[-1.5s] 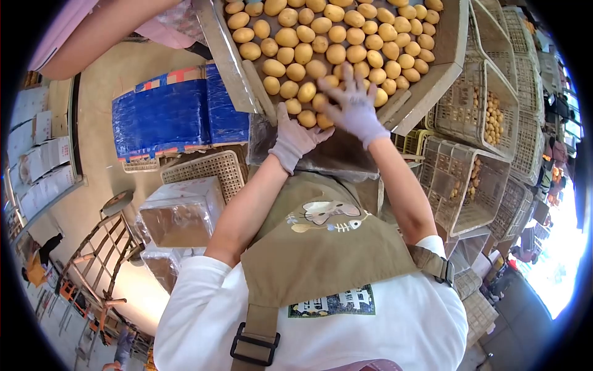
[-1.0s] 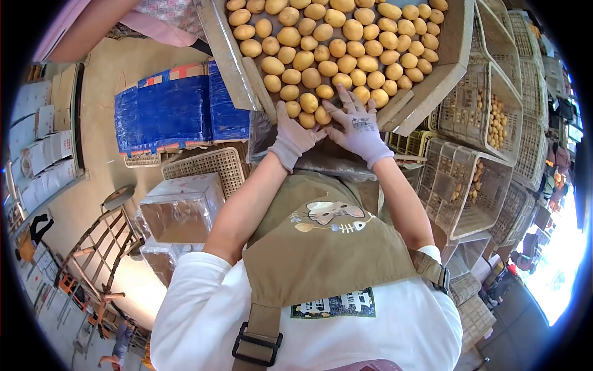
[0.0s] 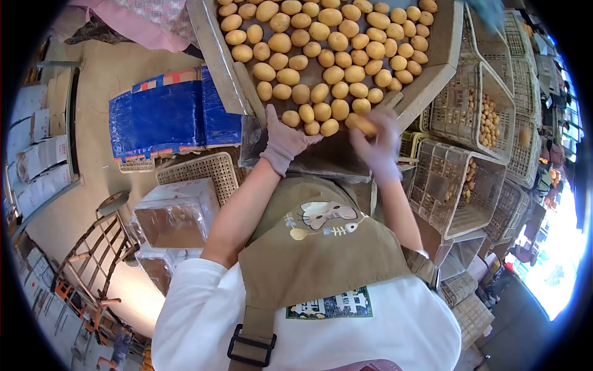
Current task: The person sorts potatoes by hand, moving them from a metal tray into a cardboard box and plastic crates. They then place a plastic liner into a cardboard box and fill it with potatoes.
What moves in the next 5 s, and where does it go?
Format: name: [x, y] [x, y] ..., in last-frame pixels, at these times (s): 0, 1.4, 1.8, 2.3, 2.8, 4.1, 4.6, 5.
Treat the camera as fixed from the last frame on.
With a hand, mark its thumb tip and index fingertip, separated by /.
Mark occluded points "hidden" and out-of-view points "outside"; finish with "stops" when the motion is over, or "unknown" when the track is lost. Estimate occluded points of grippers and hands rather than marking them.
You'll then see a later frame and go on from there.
left hand: [270, 103]/[306, 98] [272, 104]/[306, 103] [270, 105]/[308, 101] [290, 110]/[321, 106] [277, 101]/[306, 101] [279, 100]/[300, 101] [276, 98]/[304, 98] [279, 97]/[307, 98]
right hand: [356, 128]/[366, 116] [331, 123]/[328, 103] [361, 71]/[362, 62] [349, 163]/[336, 155] [346, 183]/[348, 169] [335, 121]/[332, 95] [363, 72]/[365, 53] [404, 166]/[410, 151]

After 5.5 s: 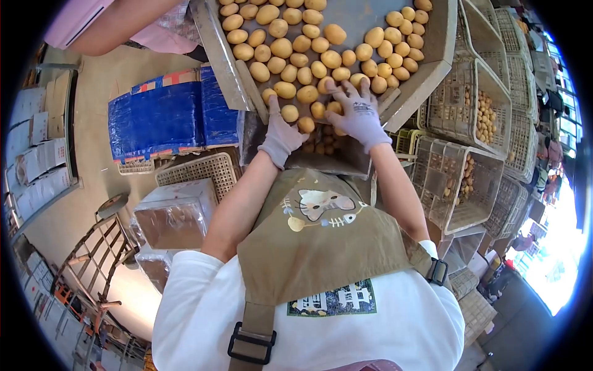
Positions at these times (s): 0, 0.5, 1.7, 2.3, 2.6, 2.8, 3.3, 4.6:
large yellow potato: hidden hidden [330, 67] [330, 67] [330, 67] [330, 67] [330, 67] [326, 100]
left hand: [270, 96]/[297, 99] [262, 96]/[298, 97] [278, 100]/[308, 93] [278, 100]/[308, 92] [289, 109]/[303, 106] [276, 101]/[297, 98] [278, 99]/[305, 98] [280, 102]/[315, 101]
right hand: [337, 101]/[341, 81] [324, 130]/[319, 103] [318, 133]/[314, 102] [318, 132]/[313, 101] [329, 107]/[329, 92] [335, 103]/[333, 88] [324, 131]/[323, 111] [323, 111]/[327, 89]

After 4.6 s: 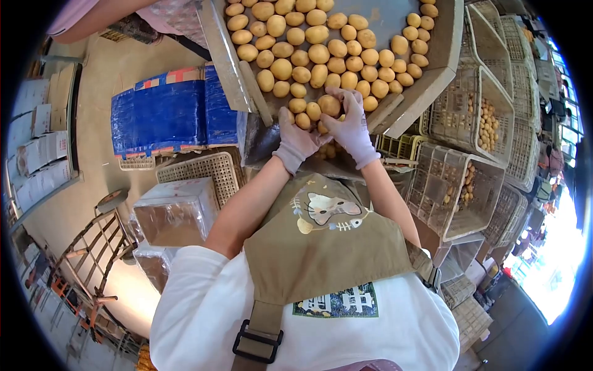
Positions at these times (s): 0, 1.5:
large yellow potato: [329, 105] [329, 125]
left hand: [283, 104]/[318, 104] [281, 102]/[306, 103]
right hand: [326, 115]/[331, 93] [336, 128]/[331, 101]

